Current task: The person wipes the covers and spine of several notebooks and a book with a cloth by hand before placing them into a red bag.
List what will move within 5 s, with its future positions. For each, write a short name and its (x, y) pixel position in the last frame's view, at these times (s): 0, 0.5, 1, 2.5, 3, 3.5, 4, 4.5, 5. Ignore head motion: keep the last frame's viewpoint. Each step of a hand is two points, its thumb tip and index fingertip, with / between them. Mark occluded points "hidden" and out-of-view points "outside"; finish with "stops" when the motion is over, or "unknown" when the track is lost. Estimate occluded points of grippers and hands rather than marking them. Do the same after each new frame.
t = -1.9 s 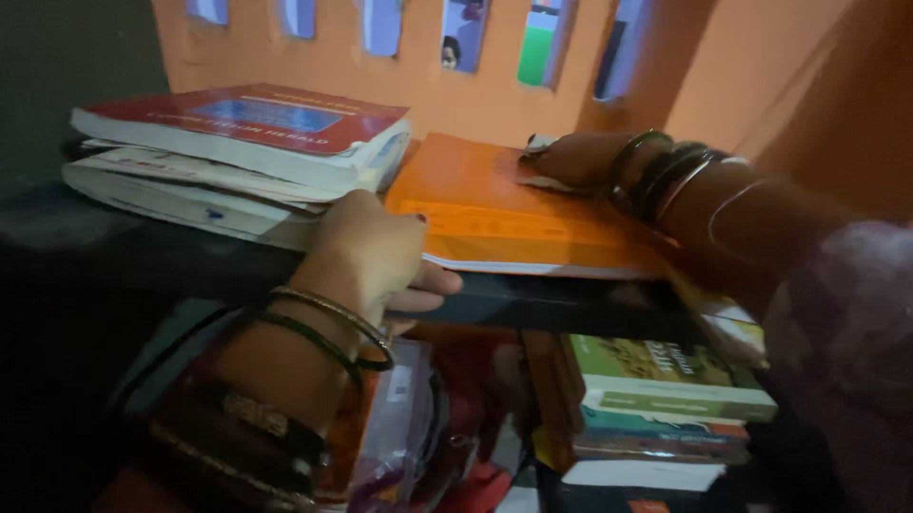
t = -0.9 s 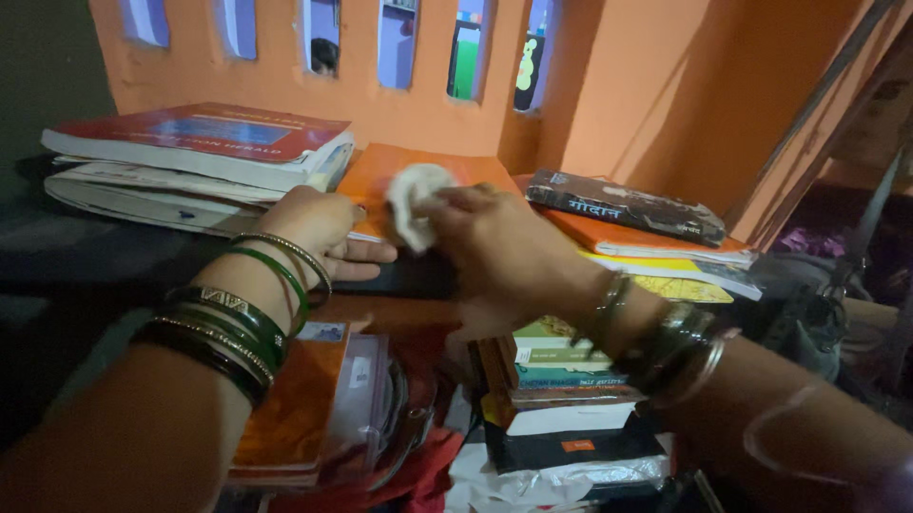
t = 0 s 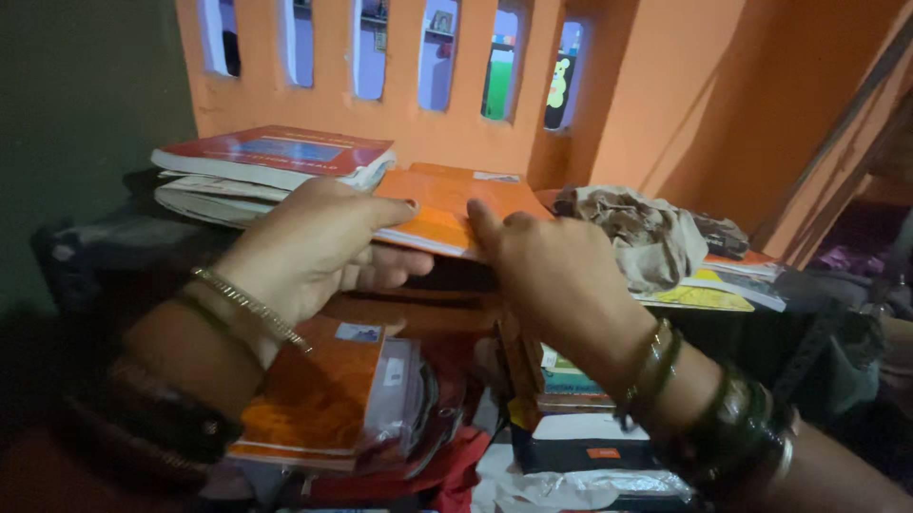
orange notebook with cartoon cover: (456, 214) (425, 342) (211, 484) (378, 490) (334, 410) (289, 384) (294, 376) (309, 367) (306, 369)
left hand: (408, 200)/(409, 219) (314, 347)/(336, 347) (130, 433)/(170, 409) outside (180, 478)/(197, 484) (222, 471)/(232, 470) (223, 440)/(227, 424) (237, 422)/(227, 407) (236, 408)/(227, 423)
right hand: (508, 263)/(474, 198) (416, 463)/(395, 405) outside (502, 497)/(483, 483) (352, 449)/(352, 418) (317, 430)/(297, 421) (345, 434)/(355, 408) (350, 428)/(353, 402) (332, 431)/(340, 413)

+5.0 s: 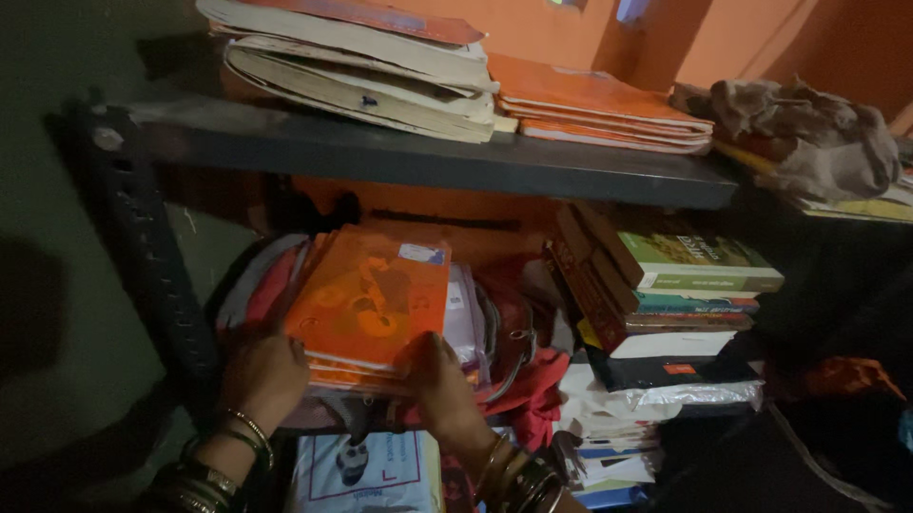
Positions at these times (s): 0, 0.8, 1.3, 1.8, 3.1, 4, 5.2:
beige dusting cloth: (803, 135) (803, 135) (803, 135) (803, 135) (555, 81) (481, 66) (533, 81)
orange notebook with cartoon cover: (372, 302) (373, 302) (429, 309) stops
left hand: (299, 341)/(287, 356) (306, 370)/(291, 342) (403, 351)/(389, 290) (614, 181)/(581, 157) (541, 134)/(521, 54) (620, 139)/(555, 109) (619, 135)/(544, 55)
right hand: (410, 367)/(412, 348) (408, 390)/(437, 330) (473, 348)/(455, 272) (682, 195)/(675, 147) (566, 109)/(544, 93) (495, 93)/(489, 87) (540, 130)/(532, 129)

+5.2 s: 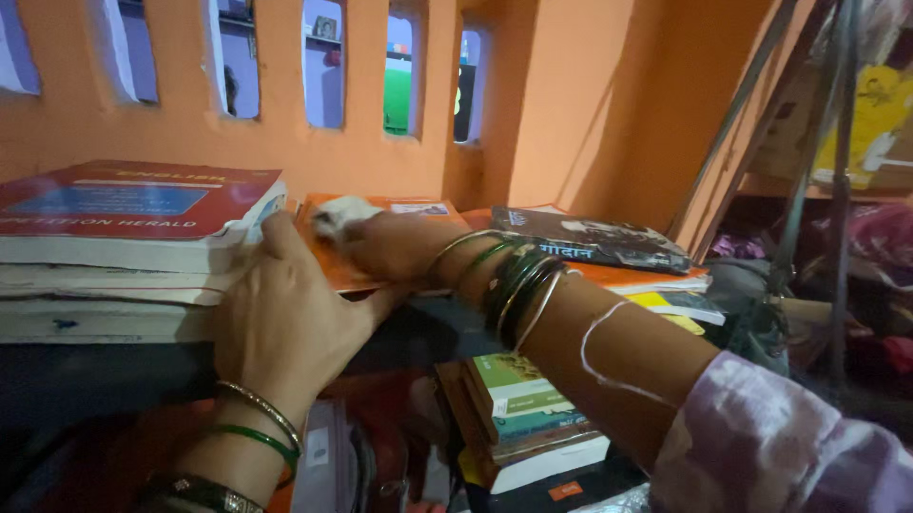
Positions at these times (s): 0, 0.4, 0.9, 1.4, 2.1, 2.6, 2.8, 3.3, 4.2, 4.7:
beige dusting cloth: (342, 221) (312, 239) (440, 282) (533, 253) (545, 255) (567, 204) (451, 193) (290, 238) (394, 220) (365, 267)
orange PUBG notebook: (392, 239) (392, 239) (392, 239) (399, 253) (362, 156) (380, 257) (370, 259) (385, 281) (368, 272) (364, 270)
left hand: (394, 290)/(296, 228) (365, 295)/(260, 177) (383, 292)/(288, 190) (399, 296)/(392, 266) (281, 151)/(274, 128) (307, 258)/(320, 227) (313, 270)/(322, 234) (366, 278)/(360, 243) (352, 283)/(329, 228) (350, 276)/(331, 233)
right hand: (358, 266)/(357, 261) (344, 307)/(313, 277) (475, 319)/(427, 281) (547, 283)/(540, 266) (562, 270)/(547, 260) (561, 216)/(569, 225) (464, 172)/(445, 176) (336, 252)/(309, 253) (402, 258)/(415, 244) (411, 318)/(393, 287)

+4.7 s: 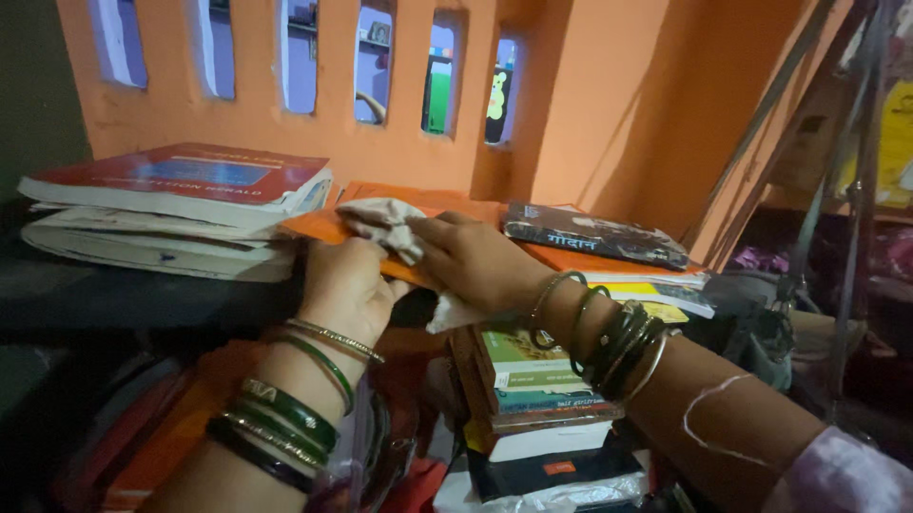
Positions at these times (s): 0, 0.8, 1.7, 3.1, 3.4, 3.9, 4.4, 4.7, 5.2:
beige dusting cloth: (392, 232) (445, 234) (465, 261) stops
orange PUBG notebook: (392, 239) (186, 212) outside (180, 503) (212, 452) (220, 436) (236, 420) stops
left hand: (380, 243)/(367, 208) outside/(45, 171) outside outside outside/(123, 507) (182, 496)/(137, 477) (193, 479)/(179, 451) (200, 484)/(156, 468) (187, 464)/(146, 436)
right hand: (428, 280)/(415, 254) (449, 250)/(471, 230) (315, 455)/(302, 442) (276, 468)/(274, 409) (288, 474)/(287, 462) (274, 506)/(286, 486) (267, 498)/(285, 464) (294, 465)/(298, 451) (277, 462)/(324, 411)

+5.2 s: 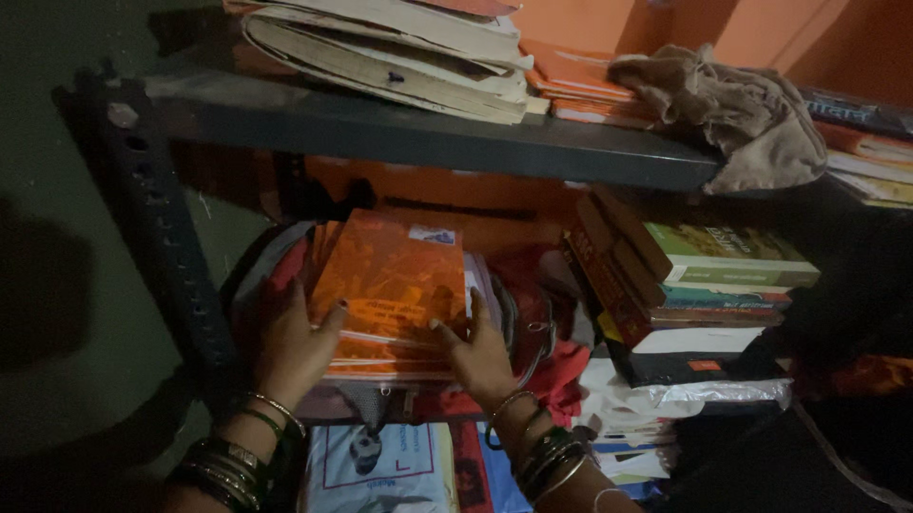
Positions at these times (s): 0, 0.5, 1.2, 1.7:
left hand: (345, 311)/(300, 281) (335, 327)/(306, 291) (283, 293)/(291, 314) (318, 327)/(320, 317)
right hand: (431, 322)/(469, 283) (433, 333)/(457, 296) (467, 306)/(465, 288) (457, 343)/(453, 313)

